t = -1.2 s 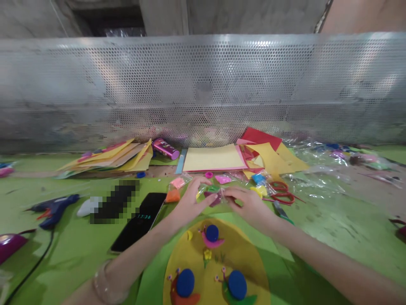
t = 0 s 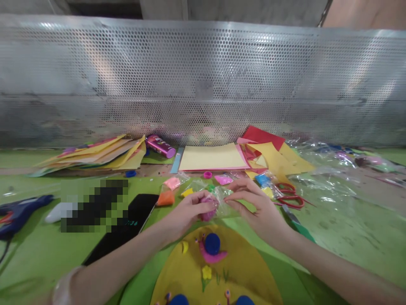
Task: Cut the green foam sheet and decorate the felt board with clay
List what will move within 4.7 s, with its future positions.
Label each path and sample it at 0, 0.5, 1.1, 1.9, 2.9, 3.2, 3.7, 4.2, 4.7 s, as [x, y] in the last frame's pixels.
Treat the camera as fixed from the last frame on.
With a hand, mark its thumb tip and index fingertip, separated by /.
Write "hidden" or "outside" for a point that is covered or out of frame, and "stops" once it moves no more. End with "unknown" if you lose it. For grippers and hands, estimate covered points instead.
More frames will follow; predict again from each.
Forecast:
small clear bag of purple clay: [209, 208] [207, 202] [208, 206] [211, 208] [211, 208] [215, 215] [217, 219] stops
left hand: [218, 201]/[219, 204] [216, 200]/[215, 190] [214, 207]/[214, 199] [214, 213]/[214, 202] [219, 214]/[216, 197] [227, 221]/[225, 201] [230, 228]/[229, 204] [232, 229]/[229, 206] [232, 231]/[230, 207]
right hand: [227, 198]/[227, 202] [231, 188]/[234, 193] [224, 202]/[227, 207] [225, 233]/[226, 235] [238, 223]/[226, 231] [232, 211]/[228, 210] [230, 217]/[227, 218] [236, 213]/[229, 217] [231, 217]/[227, 220]

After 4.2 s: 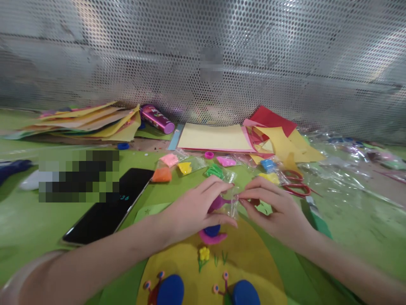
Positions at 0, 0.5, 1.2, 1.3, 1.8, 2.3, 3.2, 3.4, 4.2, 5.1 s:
small clear bag of purple clay: [221, 203] [221, 204] [223, 206] [222, 206] [223, 208] [222, 206] [204, 168] [202, 166] [204, 167] [206, 167]
left hand: [237, 214]/[234, 189] [237, 216]/[235, 191] [239, 217]/[236, 194] [239, 218]/[236, 194] [239, 220]/[236, 194] [236, 216]/[233, 192] [216, 167]/[212, 162] [214, 164]/[210, 162] [215, 166]/[211, 165] [216, 167]/[212, 164]
right hand: [245, 198]/[236, 201] [238, 201]/[234, 205] [240, 205]/[235, 209] [239, 205]/[236, 211] [241, 204]/[234, 211] [241, 201]/[237, 208] [185, 232]/[171, 243] [193, 227]/[177, 230] [186, 231]/[178, 236] [180, 236]/[169, 236]

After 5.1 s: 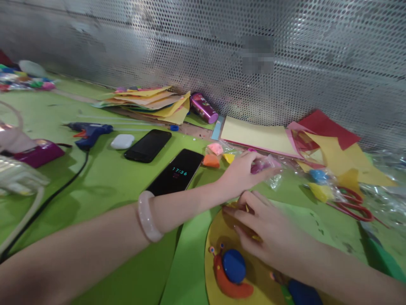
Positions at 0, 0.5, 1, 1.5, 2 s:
small clear bag of purple clay: [261, 165] [261, 165] [262, 165] [261, 167] [267, 177]
left hand: [276, 168]/[267, 164] [278, 168]/[267, 165] [279, 168]/[268, 166] [280, 169]/[270, 164] [287, 182]/[281, 168]
right hand: [240, 222]/[226, 219] [246, 227]/[229, 224] [245, 237]/[228, 236] [251, 232]/[227, 226] [314, 180]/[301, 183]

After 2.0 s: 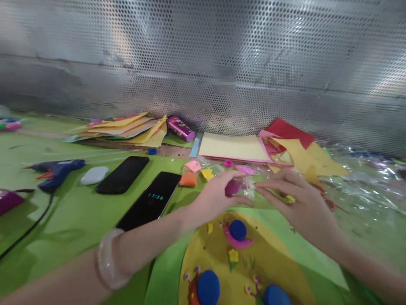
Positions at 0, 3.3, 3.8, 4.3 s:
small clear bag of purple clay: [236, 186] hidden [238, 199] [238, 199]
right hand: [265, 184]/[257, 188] outside outside outside

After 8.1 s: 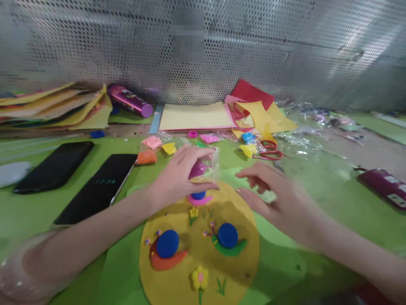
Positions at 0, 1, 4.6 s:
right hand: [238, 181]/[235, 179] [204, 147]/[205, 150] [197, 258]/[195, 235]

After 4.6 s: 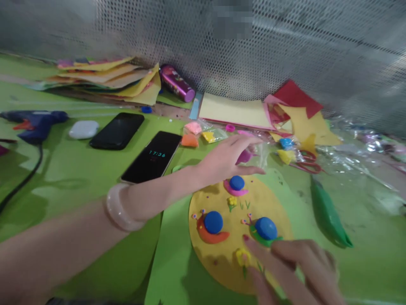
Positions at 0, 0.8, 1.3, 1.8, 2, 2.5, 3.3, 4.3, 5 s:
small clear bag of purple clay: [249, 155] [251, 156] [247, 152] [250, 152] [250, 153] [251, 151] [249, 170] [224, 154] hidden
left hand: [267, 165]/[264, 146] [269, 165]/[266, 143] [264, 159]/[261, 139] [265, 162]/[266, 142] [264, 163]/[265, 144] [264, 162]/[263, 143] [261, 151]/[253, 154] [232, 153]/[227, 150] [245, 165]/[242, 160]
right hand: [260, 243]/[256, 224] [280, 158]/[271, 156] [274, 232]/[247, 226] [225, 257]/[214, 257] [231, 259]/[217, 261] [260, 249]/[240, 237] [263, 167]/[272, 182] [288, 142]/[289, 145] [246, 151]/[249, 146]

